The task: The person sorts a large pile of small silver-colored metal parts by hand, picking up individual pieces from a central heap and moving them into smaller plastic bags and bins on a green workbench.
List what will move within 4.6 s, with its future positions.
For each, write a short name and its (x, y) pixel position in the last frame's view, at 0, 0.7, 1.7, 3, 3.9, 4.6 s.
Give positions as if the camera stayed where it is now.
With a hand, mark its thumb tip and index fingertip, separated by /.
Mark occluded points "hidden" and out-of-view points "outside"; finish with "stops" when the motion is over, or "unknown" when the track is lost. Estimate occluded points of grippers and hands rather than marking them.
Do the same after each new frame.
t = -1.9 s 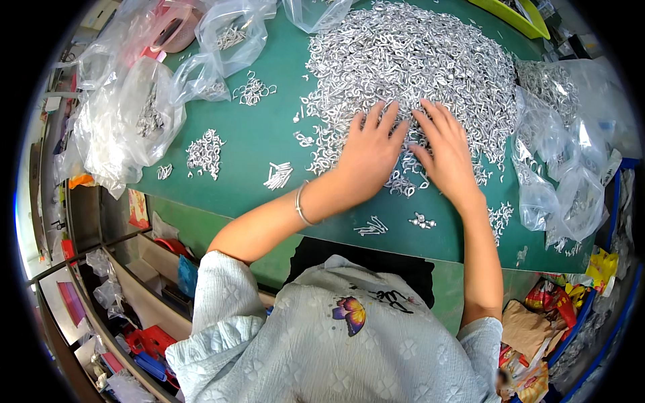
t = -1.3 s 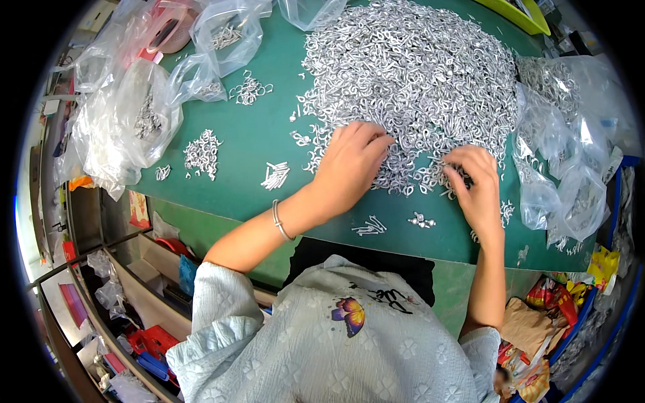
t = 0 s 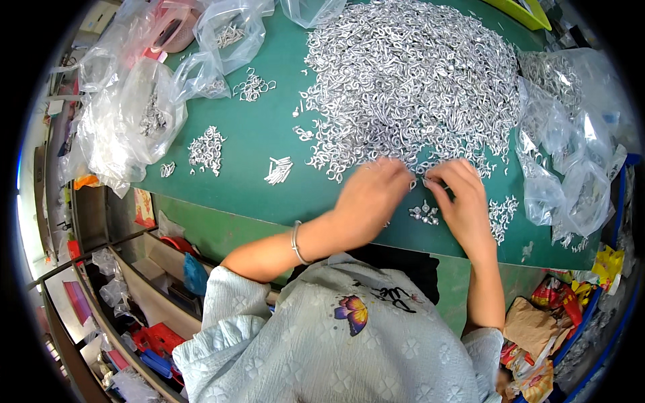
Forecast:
left hand: (404, 192)/(411, 177) (369, 148)/(374, 139) (405, 141)/(410, 134) (400, 128)/(405, 117) (478, 164)/(490, 150) (383, 137)/(394, 119)
right hand: (426, 185)/(430, 177) (430, 174)/(432, 170) (432, 157)/(439, 137) (456, 148)/(463, 143) (493, 164)/(487, 157) (560, 151)/(561, 142)

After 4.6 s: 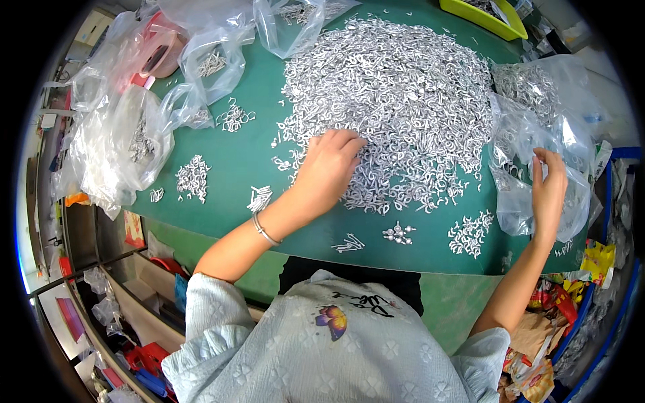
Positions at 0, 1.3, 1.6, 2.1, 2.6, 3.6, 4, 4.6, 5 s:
left hand: (357, 162)/(366, 145) (382, 167)/(385, 158) (383, 164)/(384, 156) (384, 165)/(391, 159) (374, 154)/(387, 149) (398, 191)/(405, 184) (395, 234)/(404, 227) (410, 174)/(418, 166) (419, 198)/(422, 189)
right hand: (536, 161)/(536, 151) (436, 207)/(440, 201) (435, 207)/(440, 205) (430, 194)/(434, 180) (424, 181)/(434, 177) (423, 180)/(426, 173) (429, 178)/(429, 167) (446, 167)/(442, 158) (456, 171)/(450, 162)

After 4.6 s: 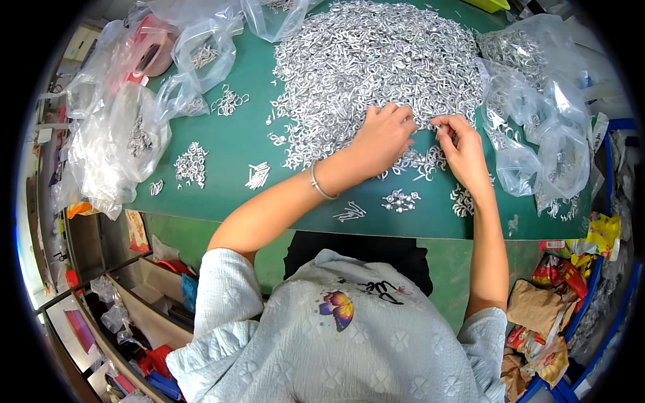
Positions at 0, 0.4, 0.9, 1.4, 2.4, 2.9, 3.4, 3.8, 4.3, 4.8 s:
small silver metal charm: hidden hidden (447, 135) (436, 144) (443, 161) (441, 156) hidden hidden hidden hidden
left hand: (406, 142)/(413, 133) (418, 165)/(420, 156) (417, 136)/(424, 126) (429, 146)/(429, 149) (432, 155)/(433, 159) (416, 131)/(413, 129) (397, 189)/(418, 182) (402, 211)/(421, 203) (407, 217)/(417, 203) (401, 217)/(419, 201)
right hand: (440, 132)/(436, 124) (451, 135)/(445, 127) (447, 137)/(442, 130) (439, 144)/(432, 138) (443, 169)/(447, 161) (443, 161)/(446, 156) (445, 176)/(450, 170) (458, 154)/(458, 150) (541, 110)/(536, 103) (565, 72)/(565, 65)

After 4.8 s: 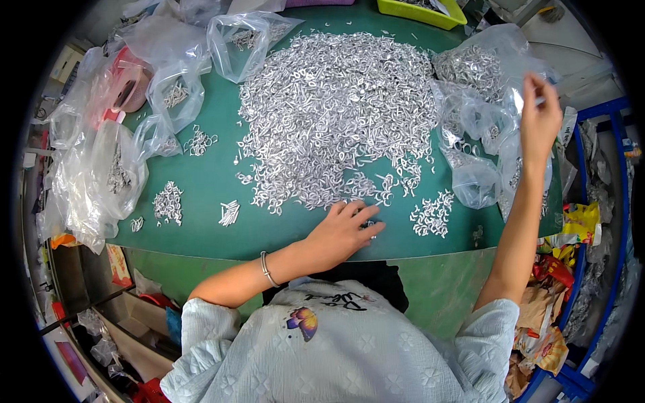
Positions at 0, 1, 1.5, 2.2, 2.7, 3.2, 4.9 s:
left hand: (366, 241)/(382, 226) (377, 182)/(380, 175) (373, 181)/(377, 173) (368, 148)/(372, 142) (379, 142)/(385, 138) (386, 136)/(387, 127) (314, 184)/(320, 165)
right hand: (523, 81)/(523, 73) (446, 137)/(441, 128) (406, 169)/(402, 165) (535, 70)/(533, 60) (541, 51)/(542, 43) (405, 136)/(403, 131) (372, 182)/(369, 171)

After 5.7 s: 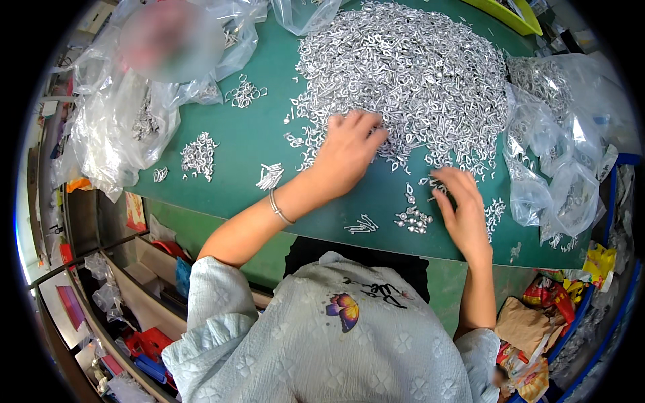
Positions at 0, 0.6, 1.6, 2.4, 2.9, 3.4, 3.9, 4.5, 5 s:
left hand: (376, 146)/(385, 134) (371, 184)/(399, 166) (358, 165)/(367, 146) (336, 144)/(334, 136) (332, 142)/(337, 137) (336, 137)/(339, 127) (349, 155)/(362, 147) (362, 162)/(372, 158) (357, 164)/(366, 158)
right hand: (435, 194)/(435, 174) (418, 148)/(414, 130) (392, 144)/(377, 129) (399, 156)/(393, 134) (391, 170)/(380, 144) (430, 149)/(429, 137) (436, 138)/(439, 136) (468, 158)/(462, 158) (560, 138)/(562, 139)

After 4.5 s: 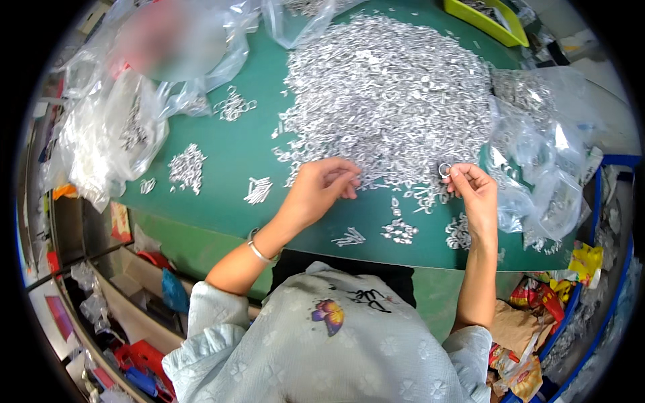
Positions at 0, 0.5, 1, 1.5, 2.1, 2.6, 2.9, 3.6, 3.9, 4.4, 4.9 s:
left hand: (348, 176)/(358, 172) (344, 178)/(352, 172) (327, 172)/(339, 163) (347, 141)/(351, 134) (346, 154)/(352, 148) (352, 152)/(358, 144) (354, 149)/(361, 139) (355, 145)/(356, 134) (345, 140)/(345, 131) (338, 141)/(338, 143) (329, 134)/(328, 119)
right hand: (451, 170)/(446, 170) (542, 145)/(544, 146) (486, 160)/(487, 147) (379, 151)/(391, 145) (419, 147)/(418, 142) (430, 152)/(435, 157) (430, 146)/(426, 145) (398, 152)/(398, 145) (388, 142)/(389, 136) (387, 133)/(386, 140) (361, 136)/(371, 135)

